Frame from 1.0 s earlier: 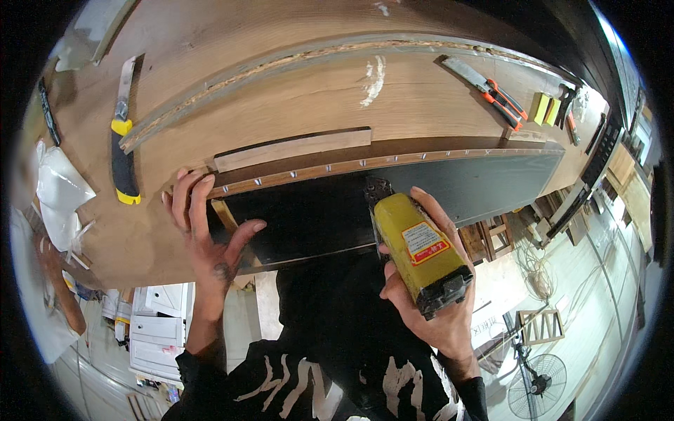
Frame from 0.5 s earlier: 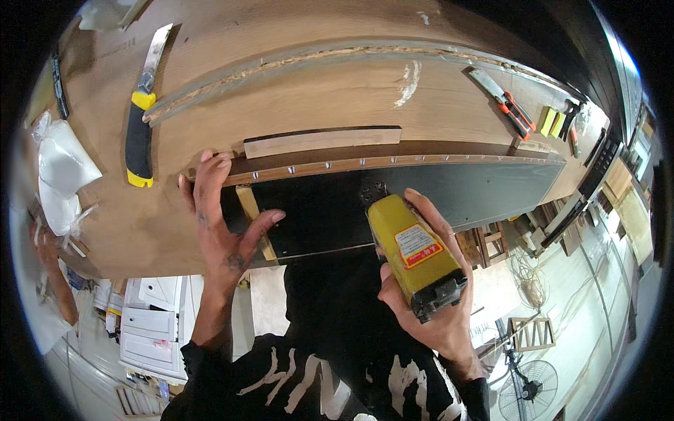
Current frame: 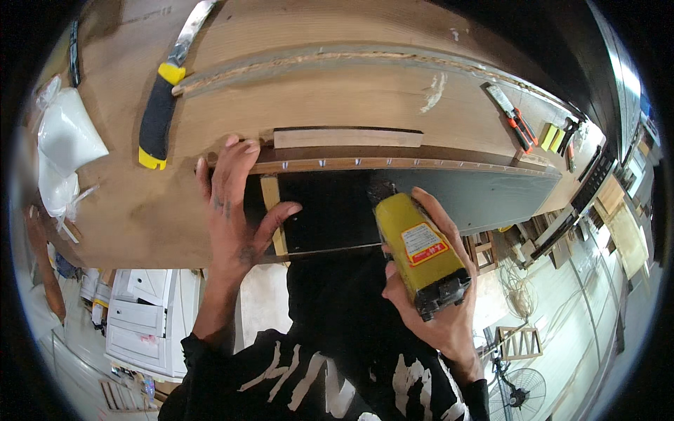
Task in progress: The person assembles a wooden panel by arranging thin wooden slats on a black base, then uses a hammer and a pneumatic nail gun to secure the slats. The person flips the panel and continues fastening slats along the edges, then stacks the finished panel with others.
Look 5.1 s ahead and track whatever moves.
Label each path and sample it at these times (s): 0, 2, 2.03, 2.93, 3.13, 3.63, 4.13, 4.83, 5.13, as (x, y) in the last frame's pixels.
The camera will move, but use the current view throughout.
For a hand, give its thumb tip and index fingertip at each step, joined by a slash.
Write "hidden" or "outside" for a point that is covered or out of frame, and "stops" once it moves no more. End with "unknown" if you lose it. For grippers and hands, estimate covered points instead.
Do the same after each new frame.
yellow pneumatic nail gun: (418, 248) (337, 246) (337, 247) (500, 281) (504, 276) (552, 275) (570, 252) (551, 232) (551, 230)
left hand: (296, 205)/(256, 149) (300, 199)/(266, 144) (301, 199)/(265, 143) (346, 287)/(338, 277) (348, 306)/(341, 302) (473, 232)/(467, 225) (522, 213)/(512, 208) (528, 210)/(507, 221) (528, 200)/(497, 199)
right hand: (392, 276)/(418, 196) (327, 280)/(325, 185) (327, 280)/(324, 186) (488, 291)/(510, 262) (496, 280)/(513, 261) (541, 279)/(559, 262) (564, 258)/(573, 238) (547, 238)/(546, 217) (547, 236)/(546, 215)

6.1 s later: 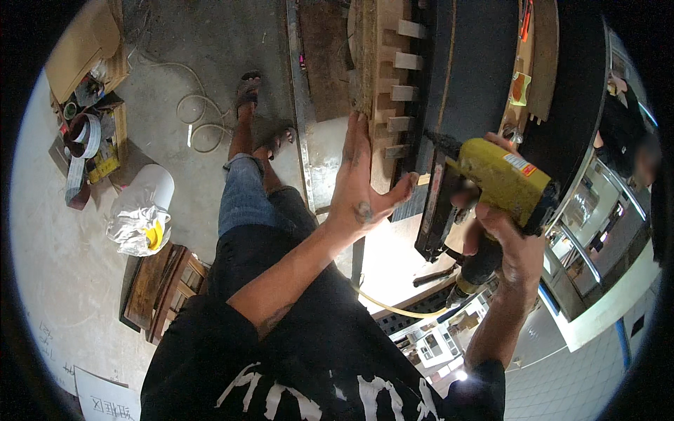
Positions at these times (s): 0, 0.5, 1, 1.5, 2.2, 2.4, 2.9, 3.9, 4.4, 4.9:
yellow pneumatic nail gun: (484, 195) (495, 175) (508, 142) (521, 113) (529, 76) (534, 50) (536, 24) outside (586, 22) hidden
left hand: (408, 176)/(358, 112) (411, 184)/(362, 115) (409, 190)/(361, 117) (409, 197)/(361, 121) (408, 201)/(362, 125) (408, 202)/(366, 123) (409, 204)/(364, 124) (408, 201)/(374, 120) outside outside
right hand: (475, 206)/(491, 143) (493, 175)/(501, 125) (503, 146)/(507, 103) (518, 108)/(518, 74) (525, 68)/(522, 49) (538, 39)/(522, 26) (538, 11)/(520, 8) outside unknown

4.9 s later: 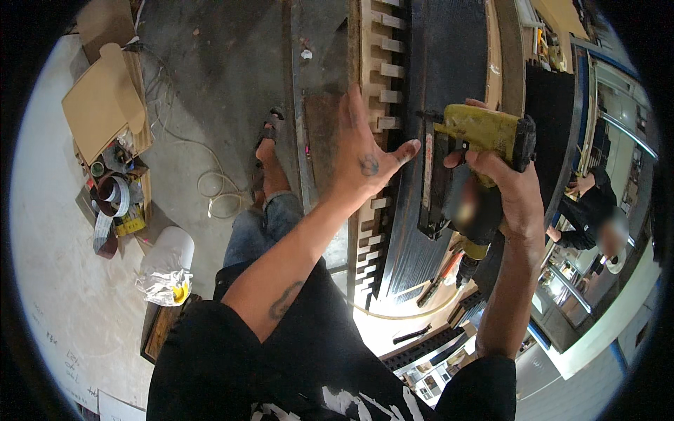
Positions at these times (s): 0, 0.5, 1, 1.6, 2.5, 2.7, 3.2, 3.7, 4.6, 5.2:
yellow pneumatic nail gun: (476, 151) (475, 148) (473, 148) (479, 126) (483, 83) (483, 64) (485, 44) (486, 30) (484, 1) outside
left hand: (418, 151)/(349, 86) (420, 155)/(354, 91) (424, 157)/(357, 95) (420, 158)/(355, 94) (416, 166)/(354, 98) (418, 164)/(355, 98) (416, 166)/(355, 98) (416, 169)/(354, 101) (418, 170)/(353, 114) (416, 180)/(357, 119)
right hand: (469, 154)/(471, 107) (465, 157)/(468, 114) (461, 154)/(473, 119) (470, 137)/(476, 101) (477, 78)/(481, 65) (473, 60)/(478, 49) (477, 38)/(480, 27) (483, 35)/(473, 19) (476, 7)/(471, 3) outside

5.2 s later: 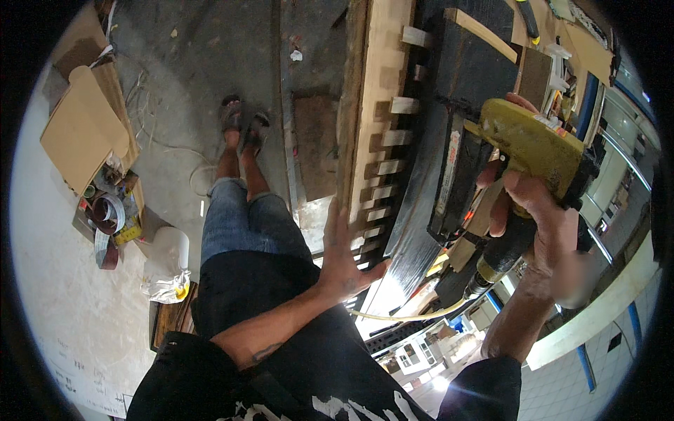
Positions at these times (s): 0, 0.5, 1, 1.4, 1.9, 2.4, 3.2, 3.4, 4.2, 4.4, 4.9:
yellow pneumatic nail gun: (513, 161) (530, 126) (537, 100) (538, 93) (432, 291) (347, 339) (362, 325) stops
claw hammer with orange handle: hidden hidden hidden hidden hidden (422, 299) (422, 299) (421, 291) (348, 362) (353, 364) (419, 402)
long grey-brown wooden strip: (532, 79) (532, 79) (532, 79) (532, 79) (532, 79) (532, 79) (532, 79) (470, 138) (407, 206) (405, 205) (407, 196)
right hand: (508, 172)/(506, 114) (528, 131)/(520, 86) (543, 100)/(525, 63) (542, 86)/(524, 55) (410, 307)/(449, 258) (348, 342)/(366, 331) (405, 292)/(414, 286) (405, 281)/(409, 278) (329, 347)/(322, 340) (333, 345)/(326, 339) (398, 368)/(395, 366)

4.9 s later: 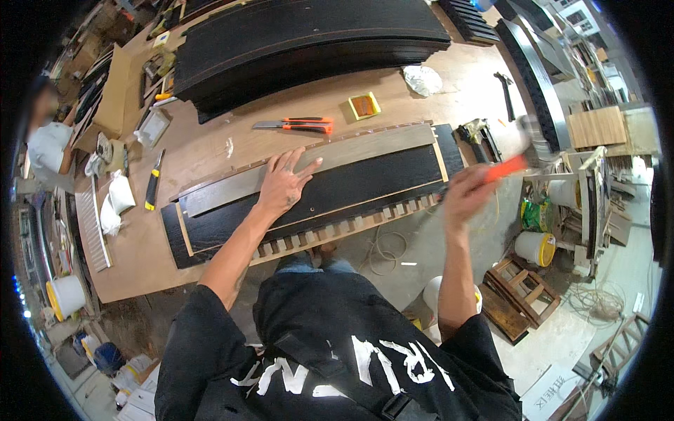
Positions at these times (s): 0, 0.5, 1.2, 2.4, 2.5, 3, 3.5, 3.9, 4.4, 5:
claw hammer with orange handle: (503, 168) (386, 173) (198, 253) (232, 272) (232, 272) (240, 312) (294, 265) (397, 272) (424, 214) (425, 295)
long grey-brown wooden strip: (311, 161) (310, 164) (274, 174) (290, 211) (289, 212) (283, 225) (295, 223) (306, 213) (313, 203) (318, 189)
left hand: (309, 178)/(322, 161) (313, 176)/(328, 159) (227, 209)/(200, 172) (225, 253)/(198, 216) (225, 254)/(198, 217) (226, 255)/(203, 220) (222, 255)/(202, 222) (217, 254)/(201, 224) (210, 256)/(197, 226) (248, 230)/(254, 201)
right hand: (474, 164)/(479, 161) (385, 185)/(395, 188) (244, 228)/(257, 226) (252, 277)/(266, 284) (252, 277)/(266, 285) (245, 293)/(258, 294) (320, 268)/(324, 272) (379, 248)/(385, 253) (425, 220)/(427, 226) (415, 290)/(405, 295)

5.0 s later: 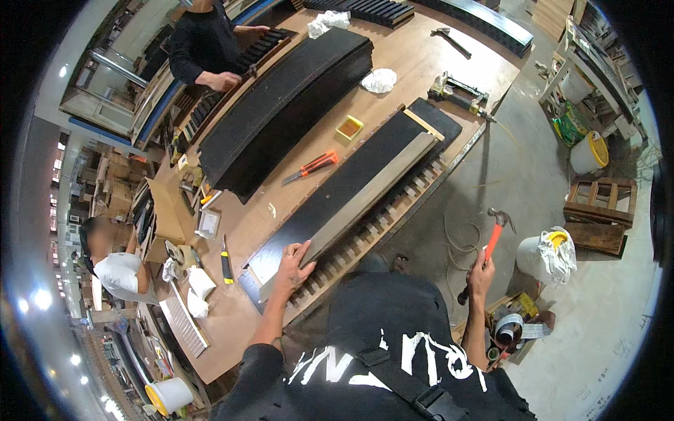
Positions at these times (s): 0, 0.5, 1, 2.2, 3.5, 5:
claw hammer with orange handle: (490, 246) (503, 246) (481, 249) (400, 250) (339, 284) (483, 126)
long grey-brown wooden strip: (353, 207) (295, 143) (286, 151) (286, 151) (286, 151) hidden
black slatted wooden panel: (343, 198) (343, 198) (343, 198) (343, 198) (343, 198) (276, 56)
left hand: (313, 265)/(307, 239) (262, 192)/(259, 184) (281, 180)/(274, 176) (364, 235)/(359, 202) (355, 239)/(368, 191) (279, 50)/(260, 53)
right hand: (483, 249)/(477, 260) (497, 252)/(490, 264) (475, 255)/(468, 265) (398, 248)/(387, 257) (350, 275)/(341, 256) (476, 128)/(475, 133)

